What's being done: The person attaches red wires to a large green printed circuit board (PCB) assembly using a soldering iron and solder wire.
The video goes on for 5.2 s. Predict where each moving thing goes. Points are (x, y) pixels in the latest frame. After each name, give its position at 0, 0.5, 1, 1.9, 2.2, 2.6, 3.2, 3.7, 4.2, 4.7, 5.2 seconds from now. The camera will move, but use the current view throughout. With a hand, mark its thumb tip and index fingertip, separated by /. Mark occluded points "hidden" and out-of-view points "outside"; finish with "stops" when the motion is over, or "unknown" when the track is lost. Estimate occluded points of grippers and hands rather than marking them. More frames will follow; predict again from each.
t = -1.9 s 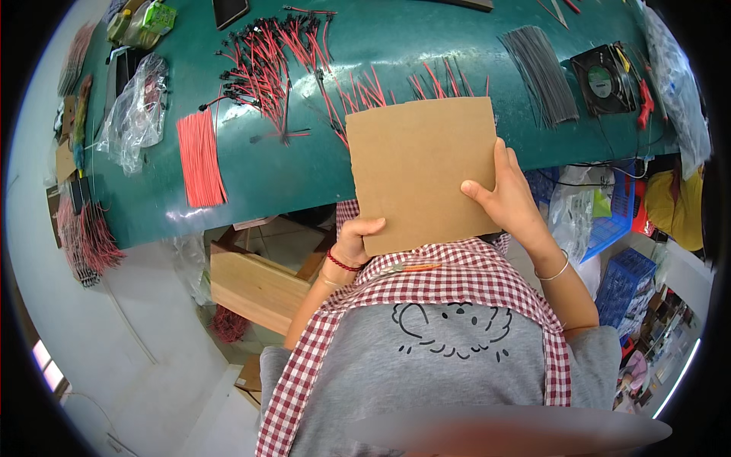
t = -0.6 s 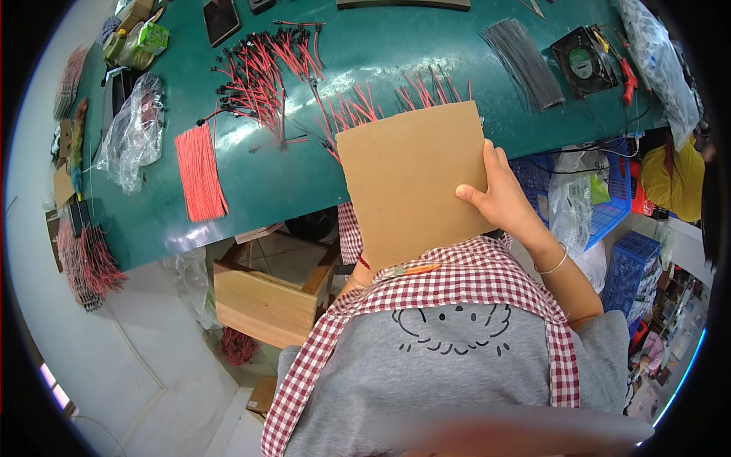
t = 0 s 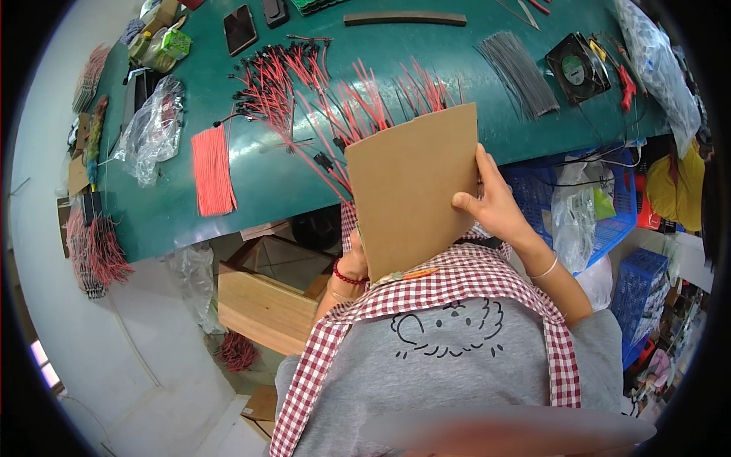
brown cardboard sheet: (413, 189) (448, 224) (474, 279) (459, 259) (463, 257) (463, 253) (428, 243) (365, 184) (371, 184) (482, 199) (478, 199)
green PCB assembly with red wires: (377, 114) (414, 187) (437, 222) (423, 208) (425, 208) (426, 207) (429, 172) (431, 155) (428, 155) (442, 148) (441, 149)
left hand: (365, 227)/(421, 206) (395, 242)/(423, 130) (463, 282)/(433, 189) (448, 224)/(407, 168) (449, 221)/(405, 165) (449, 224)/(407, 168) (459, 189)/(409, 137) (435, 162)/(410, 123) (459, 181)/(414, 131) (462, 194)/(426, 130) (460, 201)/(427, 132)
right hand: (452, 198)/(474, 142) (426, 158)/(435, 99) (441, 198)/(435, 156) (462, 235)/(432, 199) (482, 261)/(439, 243) (462, 272)/(440, 230) (462, 215)/(447, 195) (477, 176)/(459, 167) (473, 194)/(474, 167) (500, 163)/(506, 163) (495, 178)/(503, 149)

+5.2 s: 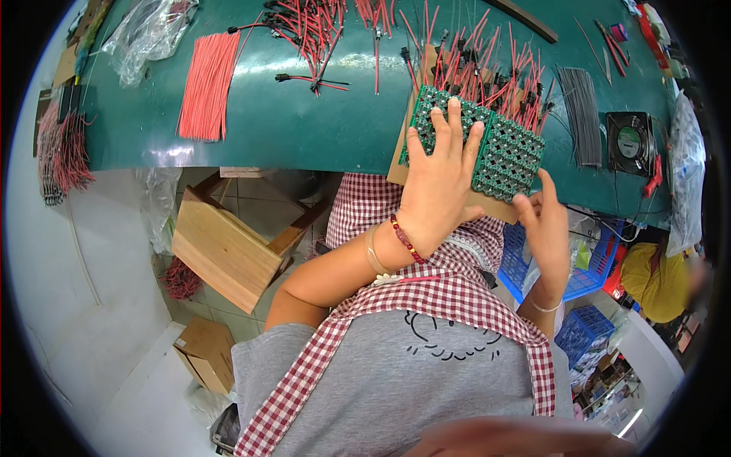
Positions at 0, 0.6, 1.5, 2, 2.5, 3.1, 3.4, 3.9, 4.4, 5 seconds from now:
brown cardboard sheet: (489, 208) (494, 186) (479, 176) stops
green PCB assembly with red wires: (480, 146) (486, 132) (476, 135) stops
long dark flat bar: (520, 14) (520, 14) (489, 45) (480, 48) stops
red and grey soldering iron: hidden hidden hidden hidden (685, 224) (539, 145) (536, 151) (565, 173) (518, 175) (529, 180)
thin solder wire: hidden hidden hidden hidden hidden hidden hidden hidden (445, 195) (385, 167)
left hand: (478, 206)/(478, 124) (486, 178)/(471, 112) (482, 171)/(472, 110) (467, 172)/(459, 113) (479, 160)/(467, 105) (318, 156)/(291, 139) (219, 155)/(230, 141) (392, 205)/(394, 199) (414, 216)/(411, 210) (366, 165)/(358, 169)
right hand: (518, 198)/(536, 173) (531, 193)/(551, 157) (470, 58)/(484, 30) (657, 199)/(655, 193) (678, 201)/(678, 195) (508, 135)/(533, 108) (512, 131)/(533, 108) (536, 155)/(554, 144) (491, 191)/(510, 169) (521, 197)/(523, 162)

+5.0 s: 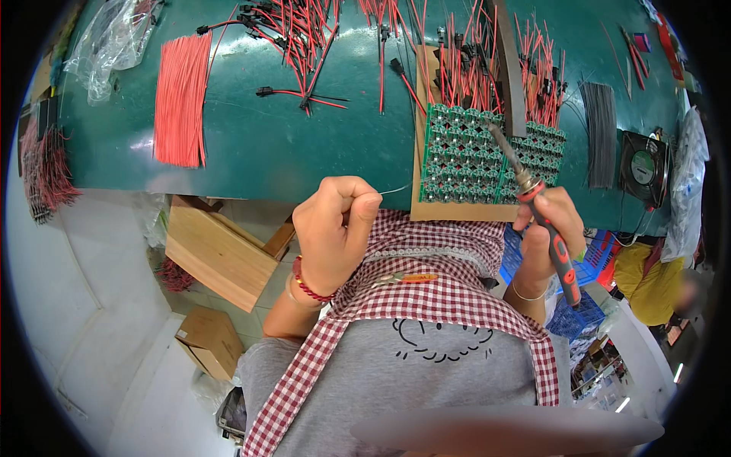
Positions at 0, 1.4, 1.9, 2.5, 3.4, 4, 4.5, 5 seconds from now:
red and grey soldering iron: (544, 217) (514, 179) (512, 184) (539, 175) (486, 117) (509, 213) (494, 219) (489, 214)
thin solder wire: (391, 191) (415, 90) (412, 91) (411, 74) (407, 69) (405, 77) stops
left hand: (370, 190)/(360, 192) (407, 95)/(404, 111) (403, 100)/(401, 115) (406, 80)/(404, 94) (405, 73)/(404, 90) (402, 78)/(405, 94) (402, 81)/(404, 96) (404, 84)/(404, 95)
right hand: (533, 236)/(539, 196) (489, 170)/(498, 155) (488, 174)/(497, 162) (510, 164)/(524, 148) (467, 118)/(459, 87) (494, 210)/(508, 188) (476, 211)/(478, 192) (471, 202)/(476, 182)

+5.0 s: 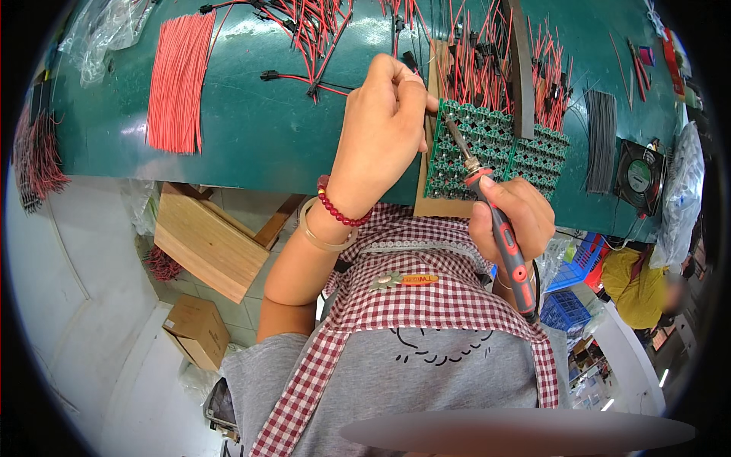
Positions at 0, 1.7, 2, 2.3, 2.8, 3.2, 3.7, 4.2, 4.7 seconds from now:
red and grey soldering iron: (495, 211) (498, 209) (497, 209) (497, 211) (500, 213) (532, 196) (547, 194) (546, 200) (523, 208)
thin solder wire: (417, 70) (417, 124) (423, 128) (424, 127) (422, 127) (388, 65) (441, 45) hidden hidden
left hand: (415, 75)/(414, 86) (392, 133)/(389, 133) (399, 140)/(396, 139) (398, 135)/(396, 136) (400, 139)/(398, 137) (389, 75)/(384, 81) (431, 66)/(420, 53) (423, 70)/(416, 47) (411, 70)/(405, 44)
right hand: (476, 199)/(484, 179) (478, 198)/(488, 179) (480, 197)/(490, 179) (481, 198)/(488, 180) (487, 205)/(496, 184) (516, 189)/(531, 167) (535, 195)/(551, 173) (535, 197)/(551, 177) (512, 201)/(525, 183)

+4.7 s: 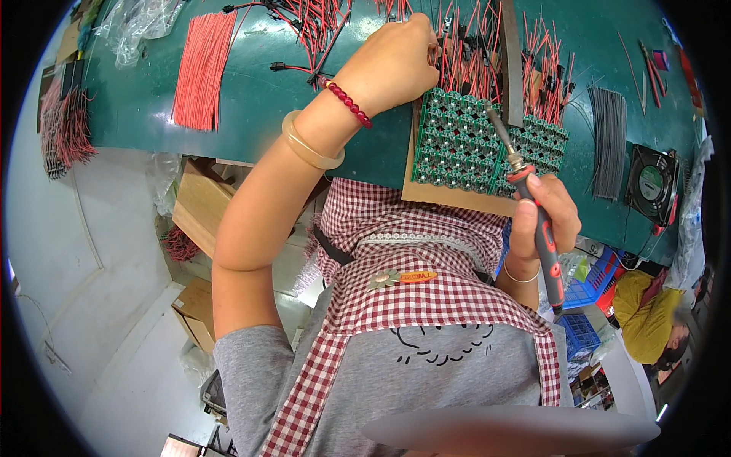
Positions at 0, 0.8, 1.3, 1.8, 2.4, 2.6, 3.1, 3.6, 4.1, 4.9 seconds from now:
red and grey soldering iron: (530, 203) (494, 199) (493, 199) (498, 198) (514, 197) (514, 199) (513, 197) (511, 199) (513, 204) (506, 223)
thin solder wire: hidden hidden hidden (438, 47) (440, 112) (441, 112) (442, 112) (438, 107) (441, 112) (438, 135)
left hand: (427, 68)/(423, 44) (443, 75)/(439, 49) (447, 75)/(442, 50) (421, 66)/(401, 59) (427, 119)/(410, 124) (430, 116)/(415, 120) (432, 116)/(417, 121) (425, 111)/(410, 116) (426, 121)/(414, 122) (416, 146)/(410, 143)
right hand: (520, 197)/(533, 177) (481, 186)/(484, 164) (479, 183)/(480, 164) (484, 185)/(490, 163) (497, 182)/(504, 161) (500, 183)/(507, 162) (498, 182)/(504, 160) (498, 185)/(502, 161) (501, 188)/(507, 166) (491, 218)/(507, 200)

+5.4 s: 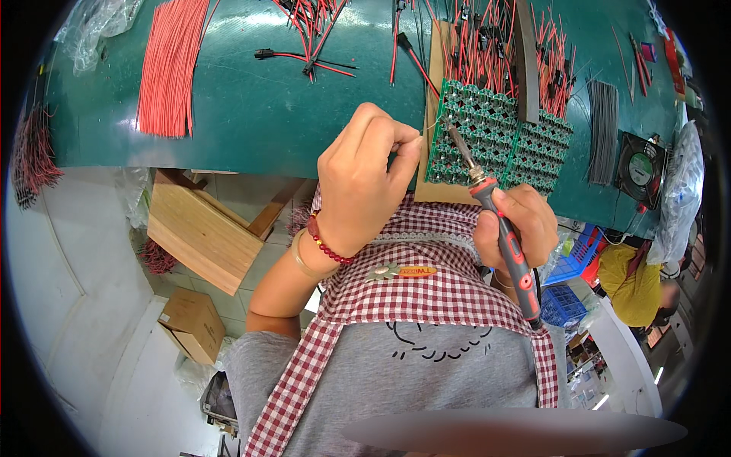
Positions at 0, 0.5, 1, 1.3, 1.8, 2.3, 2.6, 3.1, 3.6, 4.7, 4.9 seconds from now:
red and grey soldering iron: (498, 217) (533, 177) (535, 177) (529, 185) (504, 216) (498, 212) (498, 211) (499, 210) (514, 225) (491, 223) (496, 225)
thin solder wire: (431, 127) (441, 39) (447, 45) (447, 48) (444, 52) (430, 106) (433, 122) (435, 125) (420, 126) (433, 139) (433, 139)
left hand: (407, 135)/(402, 135) (420, 43)/(404, 50) (431, 50)/(412, 58) (428, 54)/(411, 62) (428, 57)/(411, 64) (407, 108)/(396, 110) (411, 136)/(401, 132) (416, 136)/(406, 135) (401, 131)/(396, 130) (412, 150)/(406, 150) (411, 150)/(405, 150)
right hand: (483, 206)/(498, 192) (505, 169)/(526, 146) (506, 164)/(527, 151) (500, 177)/(519, 158) (489, 206)/(499, 190) (481, 201)/(489, 187) (482, 200)/(491, 187) (481, 200)/(490, 187) (496, 214)/(509, 200) (473, 214)/(489, 205) (481, 217)/(497, 206)

